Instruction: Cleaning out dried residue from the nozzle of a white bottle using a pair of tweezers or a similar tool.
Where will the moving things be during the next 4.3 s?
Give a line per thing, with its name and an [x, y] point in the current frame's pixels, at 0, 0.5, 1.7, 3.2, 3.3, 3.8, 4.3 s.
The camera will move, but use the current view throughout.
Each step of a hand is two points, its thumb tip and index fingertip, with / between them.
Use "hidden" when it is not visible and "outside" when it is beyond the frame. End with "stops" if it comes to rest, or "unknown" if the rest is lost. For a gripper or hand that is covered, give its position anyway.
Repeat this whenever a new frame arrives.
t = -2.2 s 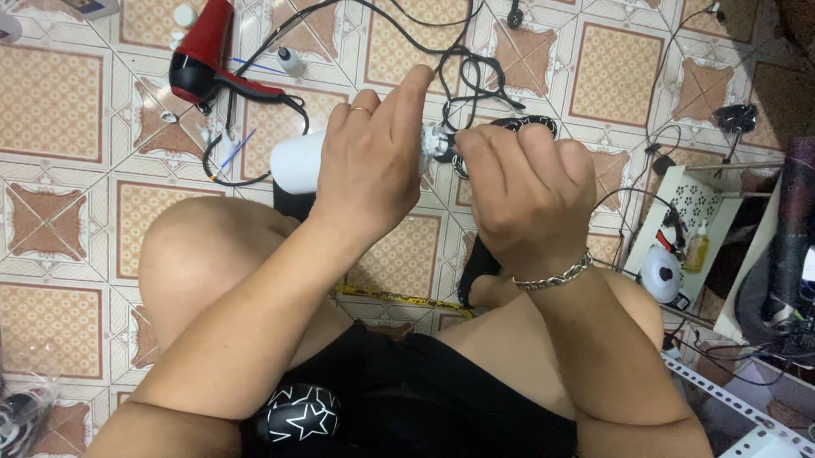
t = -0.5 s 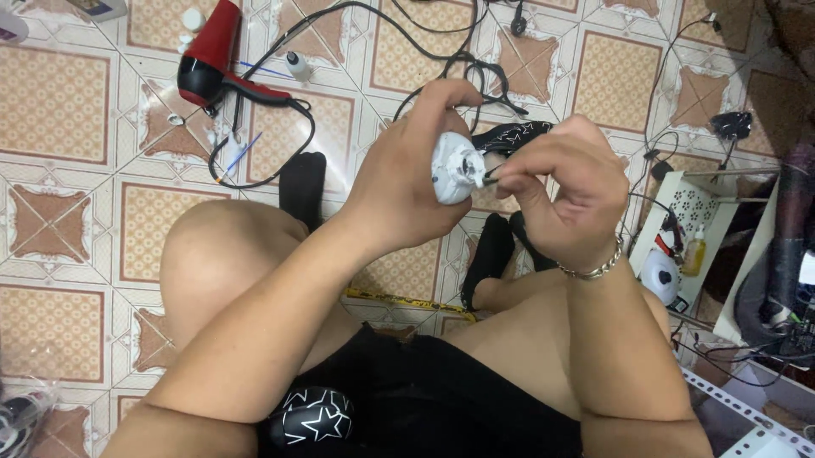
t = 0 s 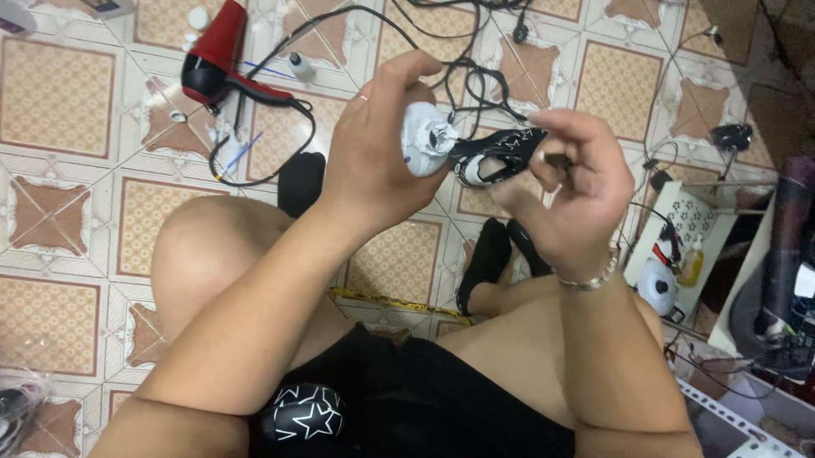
white plastic bottle: [414, 140] [378, 155] [393, 121] [371, 168] [371, 165] [392, 152] [396, 139]
black tweezers: [555, 162] [493, 183] [538, 200] [455, 190] [451, 193] [494, 207] [589, 199]
left hand: [447, 142]/[426, 73] [424, 164]/[456, 90] [413, 129]/[403, 38] [416, 174]/[444, 93] [418, 173]/[446, 88] [445, 170]/[454, 92] [427, 153]/[422, 72]
right hand: [498, 173]/[537, 119] [484, 161]/[471, 139] [496, 186]/[503, 187] [485, 167]/[462, 152] [467, 154]/[462, 152] [458, 162]/[467, 165] [549, 147]/[556, 142]

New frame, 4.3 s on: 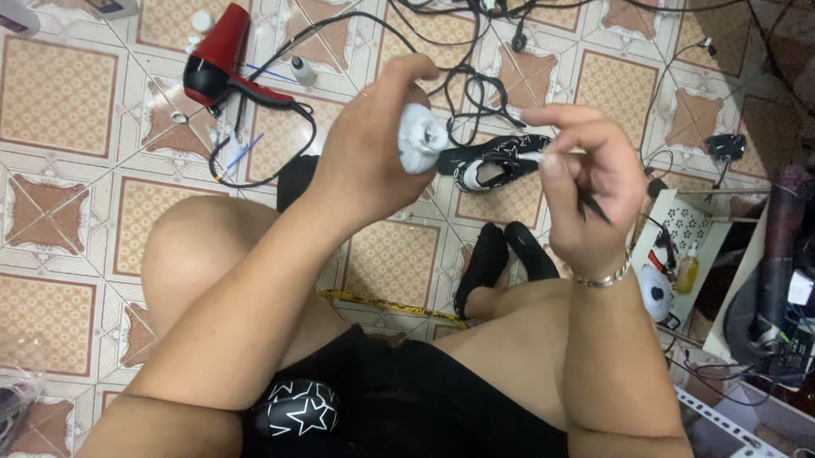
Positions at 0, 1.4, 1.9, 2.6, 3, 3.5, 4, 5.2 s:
white plastic bottle: [401, 140] [403, 149] [396, 158] [369, 151] [365, 142] [372, 125] [408, 133] [374, 125]
black tweezers: [590, 204] [523, 218] [501, 164] [468, 158] [467, 163] [493, 172] [516, 159] [481, 168]
left hand: [432, 154]/[430, 75] [450, 165]/[458, 88] [436, 170]/[451, 93] [410, 147]/[448, 88] [416, 140]/[451, 89] [422, 134]/[456, 96] [431, 132]/[423, 74] [428, 138]/[450, 102]
right hand: [551, 151]/[559, 147] [485, 181]/[504, 160] [495, 163]/[515, 158] [493, 159]/[484, 150] [500, 169]/[483, 160] [473, 170]/[472, 167] [503, 156]/[501, 151] [488, 176]/[500, 163]

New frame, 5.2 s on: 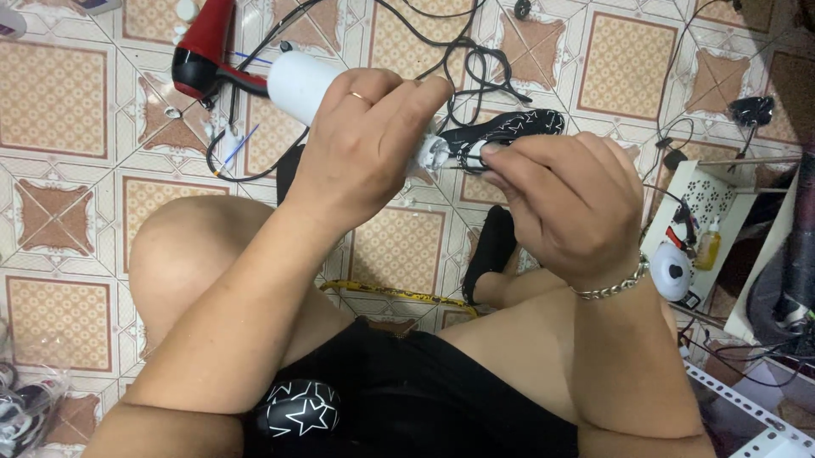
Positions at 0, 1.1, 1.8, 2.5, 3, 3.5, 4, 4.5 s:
white plastic bottle: [354, 117] [402, 129] [426, 177] [410, 135] [427, 174] [414, 173] [414, 168] [425, 179]
black tweezers: [471, 160] [507, 163] [518, 165] [487, 149] [492, 132] [492, 143] [481, 145] [490, 155]
left hand: [416, 127]/[435, 88] [438, 134]/[409, 66] [456, 206]/[444, 104] [476, 130]/[390, 75] [473, 176]/[440, 113] [466, 165]/[441, 85] [464, 159]/[436, 120] [467, 177]/[448, 129]
right hand: [480, 169]/[491, 154] [495, 162]/[488, 151] [501, 163]/[517, 146] [417, 219]/[454, 149] [450, 223]/[450, 131] [497, 147]/[512, 127] [472, 148]/[492, 135] [463, 153]/[482, 156]

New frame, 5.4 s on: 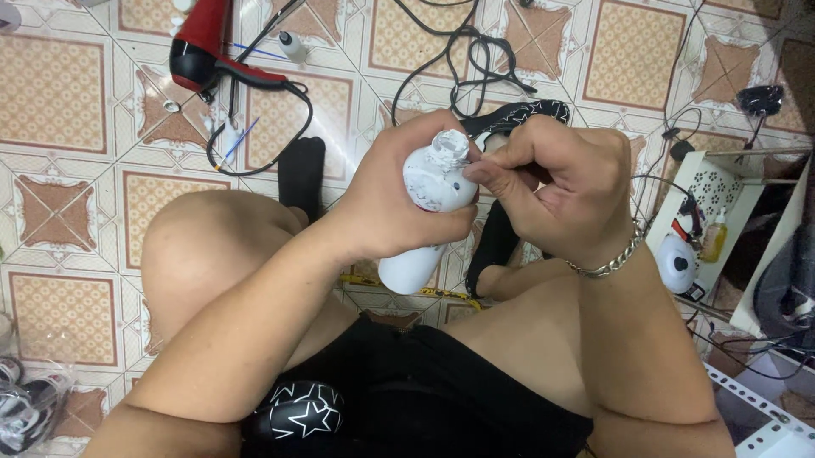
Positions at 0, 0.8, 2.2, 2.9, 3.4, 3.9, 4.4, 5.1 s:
white plastic bottle: [428, 210] [424, 180] [425, 191] [423, 211] [441, 200] [426, 174] [427, 171] [436, 172]
black tweezers: [516, 165] [508, 157] [476, 155] [474, 162] [491, 156] [509, 149] [491, 150] [481, 153]
left hand: [467, 217]/[469, 169] [466, 184]/[457, 134] [464, 202]/[456, 148] [470, 215]/[471, 166] [496, 207]/[486, 129] [470, 177]/[467, 130] [471, 180]/[463, 128] [475, 181]/[468, 136]
right hand: [467, 165]/[511, 173] [462, 149]/[507, 161] [459, 152]/[476, 154] [456, 160]/[474, 160] [452, 187]/[465, 182] [484, 158]/[501, 132] [461, 153]/[484, 137] [460, 147]/[480, 148]

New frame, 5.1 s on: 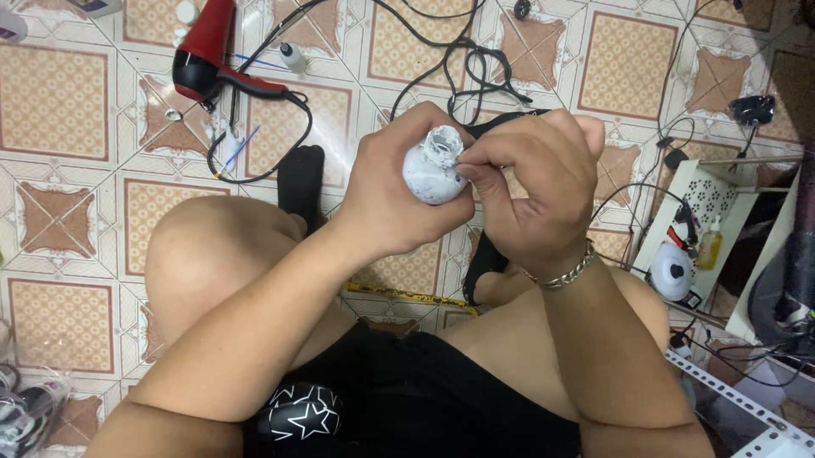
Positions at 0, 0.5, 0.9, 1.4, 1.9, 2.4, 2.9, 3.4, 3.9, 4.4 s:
white plastic bottle: [430, 181] [422, 219] [428, 177] [466, 161] [475, 160] [481, 159] [481, 168] stops
black tweezers: [474, 163] [522, 143] [561, 127] [511, 175] hidden hidden hidden hidden hidden hidden
left hand: [468, 190]/[461, 147] [462, 228]/[463, 175] [463, 190]/[465, 103] [445, 156]/[436, 94] [461, 150]/[472, 110] [456, 141]/[476, 102] [468, 143]/[478, 113] [463, 144]/[475, 112] [463, 139]/[478, 109] [455, 134]/[466, 118]
right hand: [453, 158]/[472, 158] [460, 172]/[465, 186] [543, 126]/[529, 89] [415, 195]/[471, 119] [429, 182]/[492, 122] [432, 181]/[494, 138] [430, 195]/[478, 129] [436, 195]/[491, 143] [429, 195]/[478, 124] [447, 211]/[472, 125]

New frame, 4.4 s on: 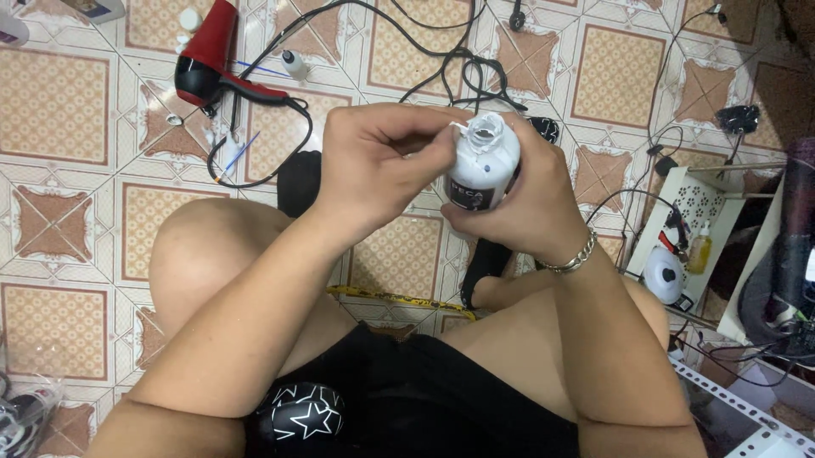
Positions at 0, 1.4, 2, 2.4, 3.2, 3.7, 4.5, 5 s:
white plastic bottle: [481, 170] [466, 157] [476, 167] [477, 178] [295, 191] [329, 184] [308, 153] [334, 132]
black tweezers: hidden hidden hidden hidden [462, 12] outside outside [501, 41]
left hand: [453, 136]/[464, 121] [436, 119]/[444, 104] [461, 143]/[469, 122] [457, 177]/[454, 145] [336, 176]/[302, 136] [320, 195]/[334, 170] [316, 163]/[330, 133] [389, 133]/[356, 84]
right hand: [445, 211]/[469, 128] [425, 186]/[477, 112] [426, 191]/[480, 125] [432, 217]/[468, 151] [430, 21]/[441, 20] outside outside [467, 50]/[469, 34]

